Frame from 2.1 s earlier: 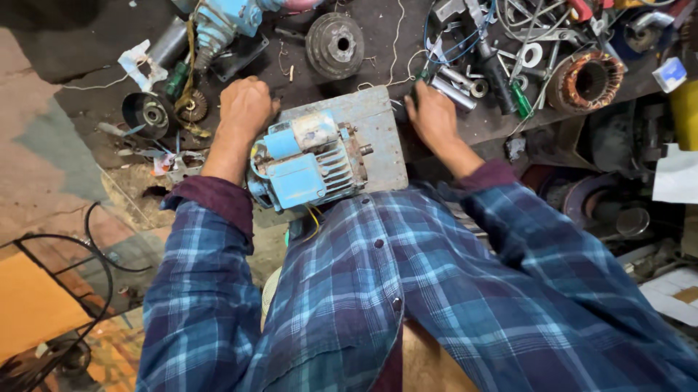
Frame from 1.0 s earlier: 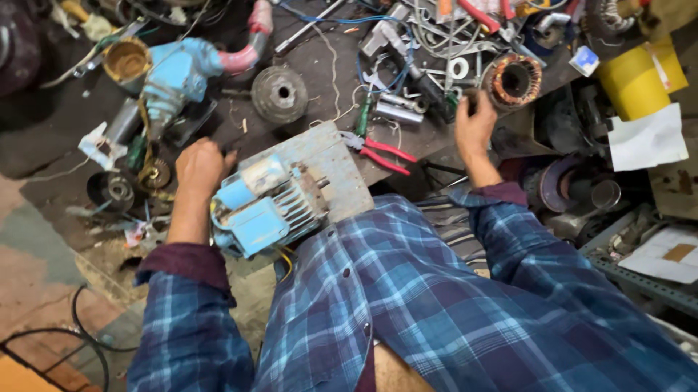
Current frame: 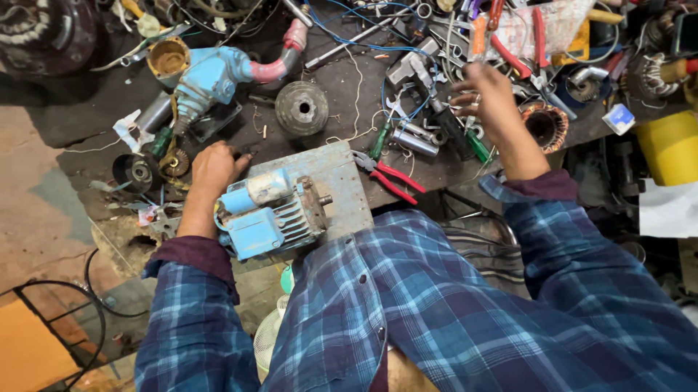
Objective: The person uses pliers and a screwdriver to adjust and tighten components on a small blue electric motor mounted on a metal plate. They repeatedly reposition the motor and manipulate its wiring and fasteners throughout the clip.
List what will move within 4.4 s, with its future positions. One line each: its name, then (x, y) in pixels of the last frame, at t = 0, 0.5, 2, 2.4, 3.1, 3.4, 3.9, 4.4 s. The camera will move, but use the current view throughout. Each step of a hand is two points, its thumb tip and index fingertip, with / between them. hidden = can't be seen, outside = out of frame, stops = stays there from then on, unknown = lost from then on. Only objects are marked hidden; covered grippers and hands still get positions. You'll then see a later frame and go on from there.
green-handled screwdriver: (382, 138) (382, 138) (382, 138) (382, 138) (391, 144) (387, 142) (417, 165) (219, 284)
left hand: (249, 158)/(235, 157) (254, 156)/(239, 155) (272, 152)/(263, 156) (269, 154)/(259, 153) (281, 155)/(269, 150) (280, 151)/(268, 145) (278, 151)/(266, 150) (276, 155)/(271, 149)
right hand: (476, 64)/(459, 67) (392, 140)/(398, 124) (460, 82)/(469, 77) (460, 92)/(467, 90) (401, 144)/(429, 118) (404, 150)/(423, 134) (462, 146)/(484, 131) (324, 197)/(335, 188)

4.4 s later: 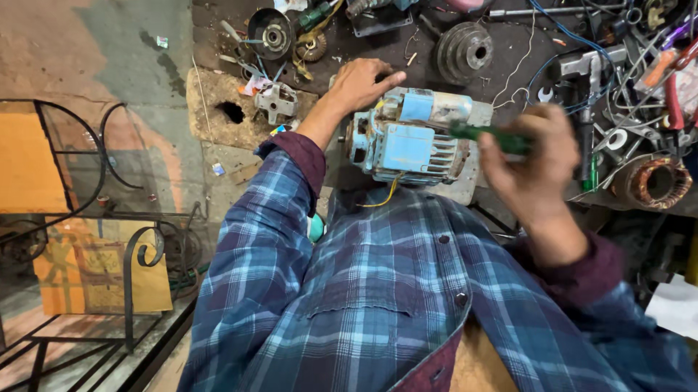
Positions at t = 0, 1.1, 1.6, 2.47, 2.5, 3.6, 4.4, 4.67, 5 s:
blue electric motor on metal plate: (414, 142) (414, 142) (409, 142) (402, 146) (402, 146) (396, 161) (413, 142) (407, 144) (407, 142)
green-handled screwdriver: (489, 137) (433, 114) (420, 114) (393, 100) (393, 102) (380, 106) (444, 96) (440, 100) (445, 93)
left hand: (403, 78)/(389, 73) (400, 80)/(396, 78) (409, 101)/(401, 95) (400, 92)/(403, 98) (399, 90)/(402, 99) (393, 136)/(401, 97) (381, 95)/(394, 98) (381, 84)/(395, 97) (381, 83)/(397, 98)
right hand: (485, 133)/(517, 126) (443, 124)/(462, 117) (436, 126)/(453, 121) (412, 110)/(417, 99) (412, 108)/(418, 98) (387, 133)/(386, 117) (420, 101)/(431, 79) (409, 113)/(425, 89) (417, 117)/(429, 96)

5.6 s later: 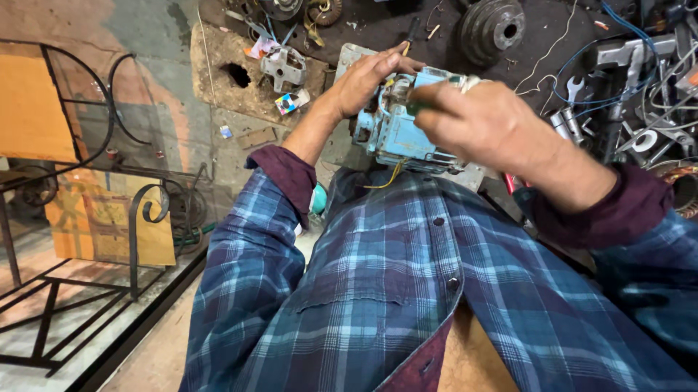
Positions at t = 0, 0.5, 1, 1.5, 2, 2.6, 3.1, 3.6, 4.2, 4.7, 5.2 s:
blue electric motor on metal plate: (408, 128) (422, 94) (403, 73) (434, 86) (450, 115) (461, 114) (449, 117) (467, 118) (476, 116) (462, 109) (479, 111)
green-handled screwdriver: (417, 107) (419, 136) (440, 134) (553, 113) (568, 130) hidden hidden hidden hidden hidden hidden
long black-handled screwdriver: (409, 39) (409, 39) (409, 39) (409, 39) (409, 39) (374, 1) outside (404, 9) outside outside (348, 42)
left hand: (394, 60)/(415, 75) (396, 53)/(415, 70) (410, 60)/(412, 68) (395, 82)/(414, 79) (404, 76)/(408, 67) (375, 27)/outside outside/(399, 7) outside/(403, 18) (408, 2)/(399, 31) outside/(380, 32) (364, 31)/(367, 43)
right hand: (429, 128)/(425, 115) (394, 136)/(405, 113) (420, 115)/(419, 119) (654, 127)/(626, 136) (595, 93)/(585, 120) (482, 119)/(480, 120) (481, 122)/(483, 125) (482, 118)/(485, 127) (476, 123)/(483, 129) (478, 118)/(481, 133) (491, 109)/(491, 121)

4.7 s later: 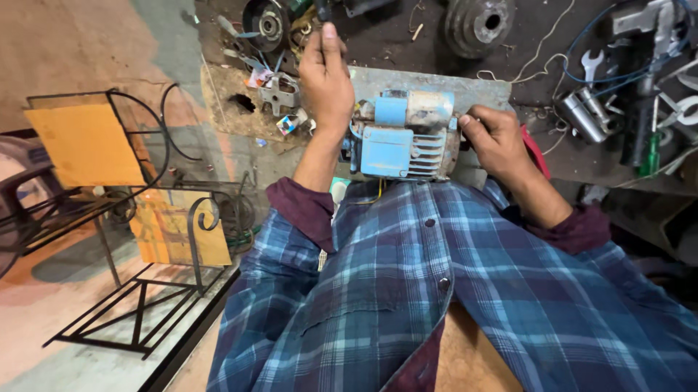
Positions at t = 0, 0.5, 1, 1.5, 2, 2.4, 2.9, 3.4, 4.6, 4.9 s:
blue electric motor on metal plate: (404, 135) (422, 133) (404, 139) stops
long black-handled screwdriver: (326, 22) (305, 80) (283, 57) (277, 98) (298, 178) (297, 205) (287, 139) (308, 61) (360, 187) (347, 195)
left hand: (330, 34)/(344, 58) (319, 67)/(327, 75) (298, 62)/(305, 73) (293, 95)/(297, 99) (306, 176)/(316, 181) (305, 206)/(317, 202) (307, 144)/(315, 144) (320, 82)/(321, 81) (370, 166)/(367, 160) (361, 165)/(360, 165)
right hand: (463, 122)/(470, 136) (476, 111)/(481, 122) (498, 136)/(504, 130) outside outside outside outside (629, 201)/(612, 206) (523, 121)/(520, 124) (520, 118)/(517, 121)

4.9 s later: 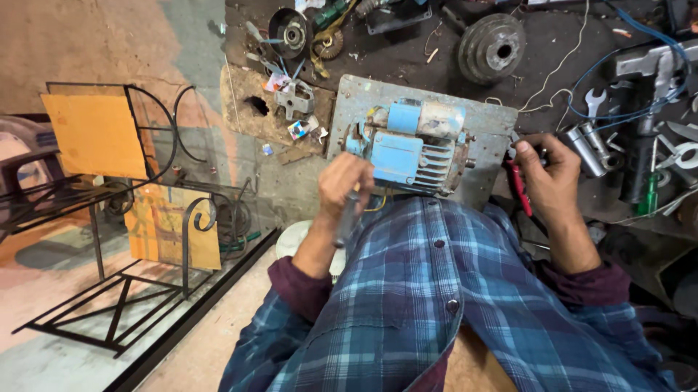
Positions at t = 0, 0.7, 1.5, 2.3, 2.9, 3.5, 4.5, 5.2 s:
long black-handled screwdriver: (352, 198) (354, 201) (345, 205) (355, 201) (330, 175) (339, 47) (357, 34) (333, 167)
left hand: (369, 171)/(368, 171) (374, 171)/(368, 162) (367, 175)/(366, 166) (377, 173)/(371, 171) (357, 144)/(345, 150) (368, 33)/(359, 70) (373, 14)/(366, 45) (358, 131)/(339, 154)
right hand: (521, 145)/(518, 147) (511, 158)/(509, 161) (511, 156)/(509, 158) (508, 156)/(505, 158) (489, 152)/(488, 147) (470, 136)/(470, 134) stops

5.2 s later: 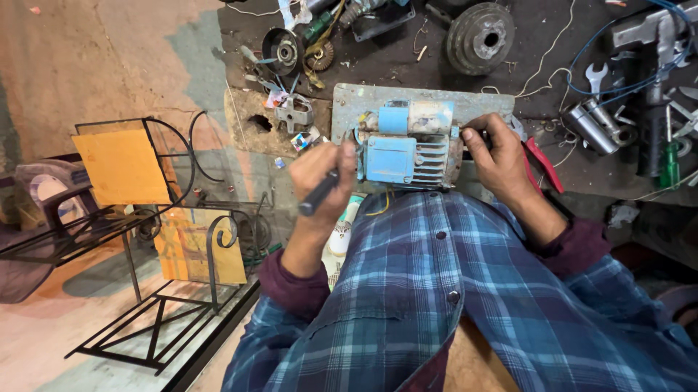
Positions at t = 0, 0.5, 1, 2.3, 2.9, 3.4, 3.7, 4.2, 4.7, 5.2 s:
long black-handled screwdriver: (332, 180) (351, 202) (361, 211) (366, 207) (365, 205) (366, 207) (366, 205) (364, 204) (351, 207) (365, 210)
left hand: (350, 143)/(336, 166) (368, 172)/(359, 180) (374, 181)/(367, 177) (378, 181)/(372, 180) (380, 181)/(372, 183) (380, 180)/(373, 179) (380, 176)/(372, 174) (378, 175)/(373, 174) (368, 176)/(364, 176) (375, 182)/(372, 178)

